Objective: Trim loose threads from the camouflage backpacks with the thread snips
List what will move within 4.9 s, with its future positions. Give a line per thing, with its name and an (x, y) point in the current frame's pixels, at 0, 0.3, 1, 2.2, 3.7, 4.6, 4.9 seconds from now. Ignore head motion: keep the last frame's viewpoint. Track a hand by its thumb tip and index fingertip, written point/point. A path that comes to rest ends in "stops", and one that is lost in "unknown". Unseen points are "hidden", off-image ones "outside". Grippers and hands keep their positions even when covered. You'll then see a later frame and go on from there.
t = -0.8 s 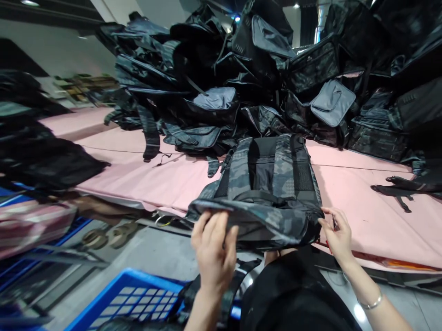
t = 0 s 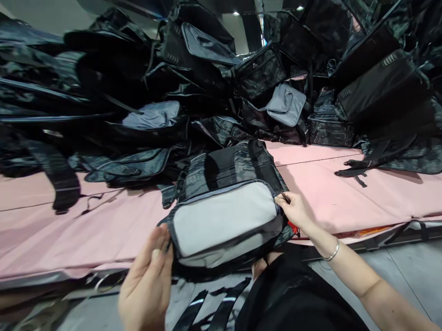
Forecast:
camouflage backpack: (224, 202) (225, 199) (223, 205) (221, 212) (221, 211) (226, 208) (226, 205)
thread snips with red ribbon: (286, 199) (286, 196) (293, 209) (233, 255) (235, 254) (276, 248) (270, 247)
left hand: (165, 248)/(156, 233) (164, 255)/(155, 242) (182, 277)/(192, 276) (227, 272)/(228, 266) (224, 271)/(224, 262) (252, 256)/(256, 257) (252, 257)/(256, 260)
right hand: (276, 198)/(281, 205) (277, 197)/(283, 205) (284, 209)/(283, 207) (238, 252)/(230, 252) (241, 253)/(231, 250) (273, 255)/(272, 245) (268, 255)/(267, 247)

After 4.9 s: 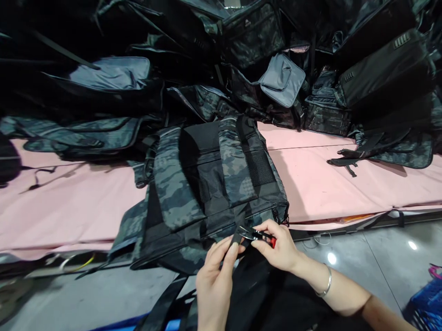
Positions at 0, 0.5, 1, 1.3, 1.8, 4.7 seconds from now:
thread snips with red ribbon: (257, 235) (260, 235) (253, 229) (253, 223) (285, 213) (286, 182)
left hand: (237, 246)/(241, 248) (238, 248)/(238, 246) (243, 252)/(243, 248) (240, 248)/(237, 241) (227, 251)/(224, 247) (217, 239)/(213, 216)
right hand: (254, 243)/(254, 235) (257, 241)/(256, 235) (240, 234)/(253, 241) (244, 230)/(249, 233) (276, 216)/(278, 212) (276, 181)/(280, 179)

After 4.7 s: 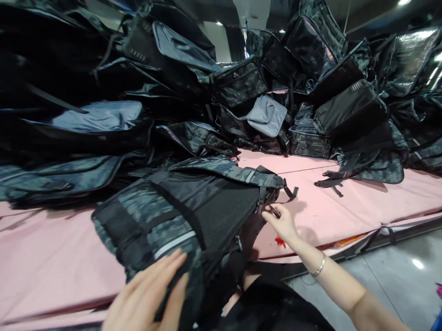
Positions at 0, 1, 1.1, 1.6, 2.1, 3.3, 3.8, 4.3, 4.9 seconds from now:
camouflage backpack: (190, 225) (190, 225) (190, 231) (190, 229) (188, 232) (203, 241) (176, 253) (179, 258) (178, 233)
thread snips with red ribbon: (274, 211) (265, 234) (262, 241) (245, 259) (234, 259) (257, 244) hidden hidden (253, 234)
left hand: (198, 289)/(195, 261) (239, 259)/(239, 253) (232, 274)/(234, 258) (219, 276)/(215, 265) (215, 281)/(214, 267) (245, 289)/(241, 285) (251, 287)/(245, 270) outside/(228, 296) (224, 292)/(230, 288)
right hand: (262, 212)/(268, 209) (250, 244)/(250, 246) (244, 255)/(248, 256) (245, 270)/(243, 256) (241, 261)/(235, 256) (239, 270)/(246, 251) unknown

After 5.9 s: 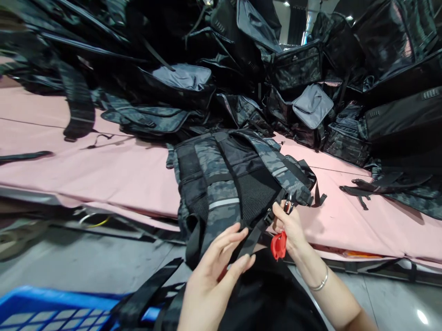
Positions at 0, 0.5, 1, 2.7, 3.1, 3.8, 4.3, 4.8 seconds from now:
thread snips with red ribbon: (288, 205) (284, 240) (284, 236) (273, 257) (272, 264) (256, 275) stops
left hand: (246, 256)/(240, 239) (237, 261)/(238, 249) (250, 258)/(258, 247) unknown
right hand: (274, 204)/(285, 211) (276, 241)/(273, 235) (265, 242)/(268, 251) (256, 259)/(255, 258) (257, 270)/(265, 279) (257, 283)/(254, 271) (258, 280)/(255, 271) (260, 278)/(257, 269)

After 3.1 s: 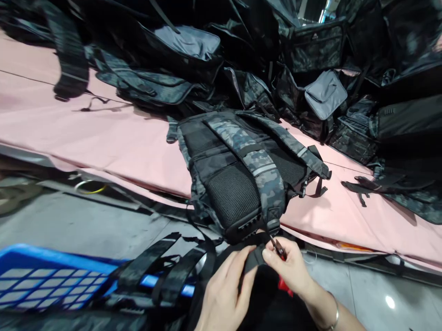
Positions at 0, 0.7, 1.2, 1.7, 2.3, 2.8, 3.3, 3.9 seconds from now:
thread snips with red ribbon: (278, 248) (262, 257) (263, 256) (265, 256) (275, 252) (269, 249) (263, 258) (267, 255)
left hand: (247, 270)/(255, 250) (248, 270)/(244, 265) (243, 268)/(241, 263) (240, 265)/(237, 259) (256, 275)/(262, 284) (247, 271)/(247, 265) (243, 274)/(240, 268) (241, 276)/(245, 270)
right hand: (264, 252)/(270, 261) (262, 265)/(260, 253) (264, 261)/(261, 253) (266, 260)/(263, 251) (257, 259)/(260, 263) (261, 258)/(260, 250) (268, 263)/(263, 255) (270, 258)/(265, 249)

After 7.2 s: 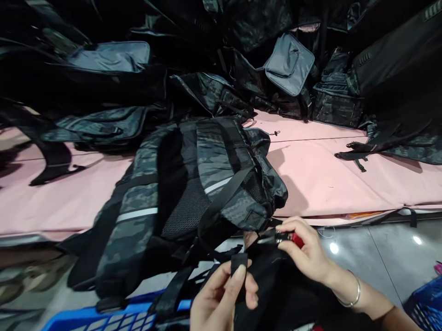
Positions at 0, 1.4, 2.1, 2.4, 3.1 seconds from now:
thread snips with red ribbon: (282, 236) (278, 250) (269, 249) (260, 255) (268, 255)
left hand: (244, 269)/(247, 269) (264, 280)/(271, 293) (239, 267)/(234, 267) (244, 271)/(240, 271) (241, 271)/(235, 267)
right hand: (281, 242)/(279, 232) (264, 265)/(263, 268) (269, 255)/(265, 249) (268, 256)/(263, 251) (274, 259)/(268, 252)

